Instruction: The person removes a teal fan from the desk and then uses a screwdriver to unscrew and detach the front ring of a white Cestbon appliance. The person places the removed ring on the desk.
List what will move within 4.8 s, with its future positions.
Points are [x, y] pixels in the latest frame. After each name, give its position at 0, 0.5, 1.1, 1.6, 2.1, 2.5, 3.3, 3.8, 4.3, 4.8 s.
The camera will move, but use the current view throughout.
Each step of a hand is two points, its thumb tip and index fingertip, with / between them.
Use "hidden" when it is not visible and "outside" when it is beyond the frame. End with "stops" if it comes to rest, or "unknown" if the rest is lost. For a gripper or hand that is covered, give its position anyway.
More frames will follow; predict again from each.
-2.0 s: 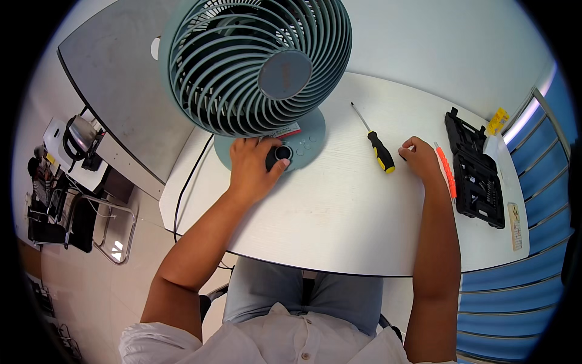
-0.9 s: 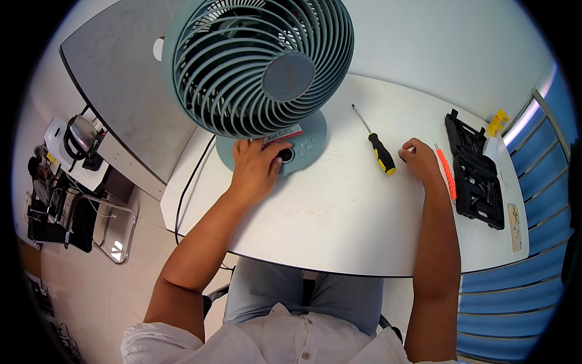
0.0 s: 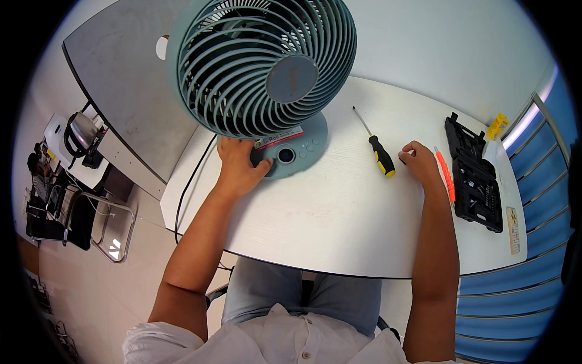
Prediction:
left hand: [267, 163]/[263, 134] [269, 168]/[265, 138] [254, 164]/[248, 130] [257, 169]/[253, 131] [241, 159]/[238, 124] [247, 167]/[243, 129] [242, 138]/[228, 120] [244, 138]/[233, 123] [237, 138]/[228, 124] [229, 137]/[221, 121]
right hand: [401, 155]/[406, 154] [401, 155]/[406, 154] [401, 155]/[405, 154] [401, 155]/[406, 154] [401, 155]/[406, 154] [401, 155]/[406, 154] [327, 166]/[314, 154] [330, 182]/[322, 158] [397, 157]/[396, 144] [404, 154]/[404, 145]

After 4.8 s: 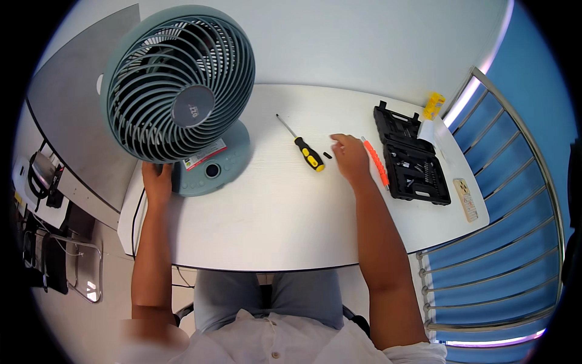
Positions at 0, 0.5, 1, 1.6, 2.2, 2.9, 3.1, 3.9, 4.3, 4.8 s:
small black screwdriver bit: [327, 156] [329, 156] [337, 147] [337, 150] [334, 152] hidden hidden hidden hidden hidden
left hand: [167, 161]/[158, 147] [171, 161]/[162, 149] [173, 160]/[167, 149] [169, 159]/[160, 147] [166, 161]/[160, 147] [168, 159]/[161, 147] [168, 160]/[162, 149] [188, 161]/[179, 150] [182, 157]/[167, 141] [187, 131]/[179, 115]
right hand: [331, 150]/[330, 141] [335, 156]/[335, 156] [345, 147]/[344, 148] [340, 151]/[336, 148] [337, 154]/[335, 151] [351, 141]/[352, 135] [349, 139]/[350, 134] [349, 141]/[345, 136] stops

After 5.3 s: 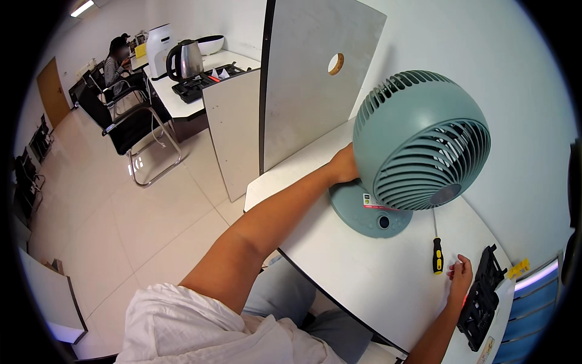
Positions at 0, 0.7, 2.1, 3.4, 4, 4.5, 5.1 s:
teal desk fan: [415, 153] [423, 163] [419, 163] [391, 166] [422, 166] [429, 171] [369, 160]
left hand: [378, 170]/[375, 143] [373, 193]/[360, 149] [378, 181]/[373, 157] [347, 200]/[349, 186] [353, 133]/[371, 150] [352, 145]/[369, 164] [252, 180]/[274, 176]
right hand: [457, 262]/[457, 256] [459, 261]/[458, 256] [451, 264]/[452, 258] [429, 264]/[437, 250] [424, 230]/[405, 221] [436, 234]/[416, 221] [397, 227]/[367, 222]

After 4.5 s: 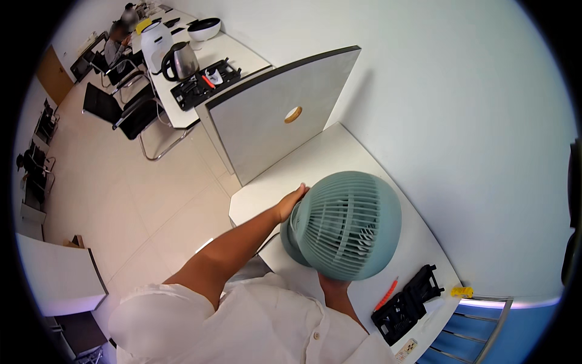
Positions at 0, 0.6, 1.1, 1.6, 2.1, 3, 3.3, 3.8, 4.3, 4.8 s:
teal desk fan: [344, 226] [276, 229] [128, 241] [116, 165] [114, 75] outside outside [151, 1] [135, 39] [143, 48]
left hand: [303, 183]/[320, 192] [228, 221]/[242, 214] [107, 263]/[114, 242] [94, 179]/[103, 166] [71, 92]/[82, 84] outside outside outside [125, 40]/[130, 39] [136, 48]/[141, 47]
right hand: [355, 256]/[344, 242] [314, 253]/[299, 242] [199, 219]/[177, 233] [158, 155]/[150, 171] [136, 71]/[126, 80] [192, 5]/[183, 2] [172, 2]/[171, 5] [147, 3]/[139, 9] [141, 34]/[140, 42] [146, 45]/[147, 54]

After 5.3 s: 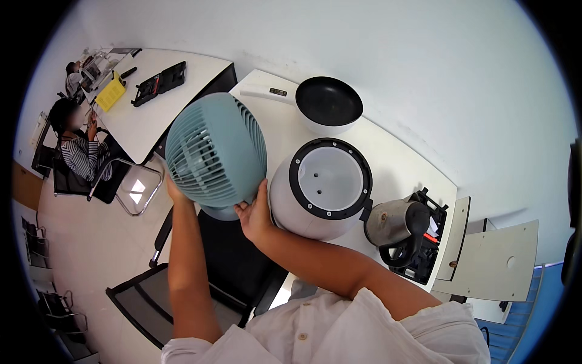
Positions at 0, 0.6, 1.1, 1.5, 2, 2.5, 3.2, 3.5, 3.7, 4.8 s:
teal desk fan: [216, 153] [241, 115] stops
white appliance with black ring: [321, 189] [321, 189] [321, 189] [339, 213] [373, 265] [417, 328] outside outside [434, 356] [374, 351]
left hand: [171, 168]/[181, 157] [220, 178]/[202, 168] [225, 177]/[214, 164] [260, 219]/[260, 214] [271, 226]/[282, 227] [314, 294]/[318, 297] [397, 337]/[387, 333] [400, 332]/[392, 330] [391, 322]/[383, 318] [313, 287]/[305, 285]
right hand: [267, 180]/[255, 182] [334, 268]/[324, 256] [346, 176]/[353, 145] [384, 212]/[383, 177] [412, 271]/[416, 236] [462, 310]/[460, 282] outside outside/[469, 363] [469, 359]/[470, 349] [431, 346]/[430, 329]

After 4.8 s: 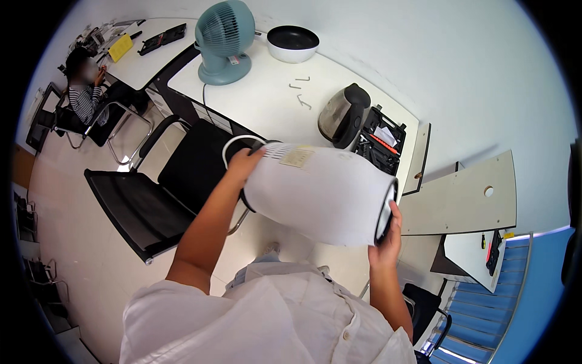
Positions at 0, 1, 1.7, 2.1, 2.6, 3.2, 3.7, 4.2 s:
white appliance with black ring: [318, 194] [461, 282] [464, 336] [508, 315] [540, 281] [489, 245] [479, 238] [482, 233]
left hand: [263, 149]/[259, 157] [444, 292]/[443, 238] [464, 299]/[459, 293] [512, 277]/[505, 274] [545, 240]/[539, 235] [475, 224]/[466, 229] [470, 226]/[461, 230] [470, 235]/[466, 230]

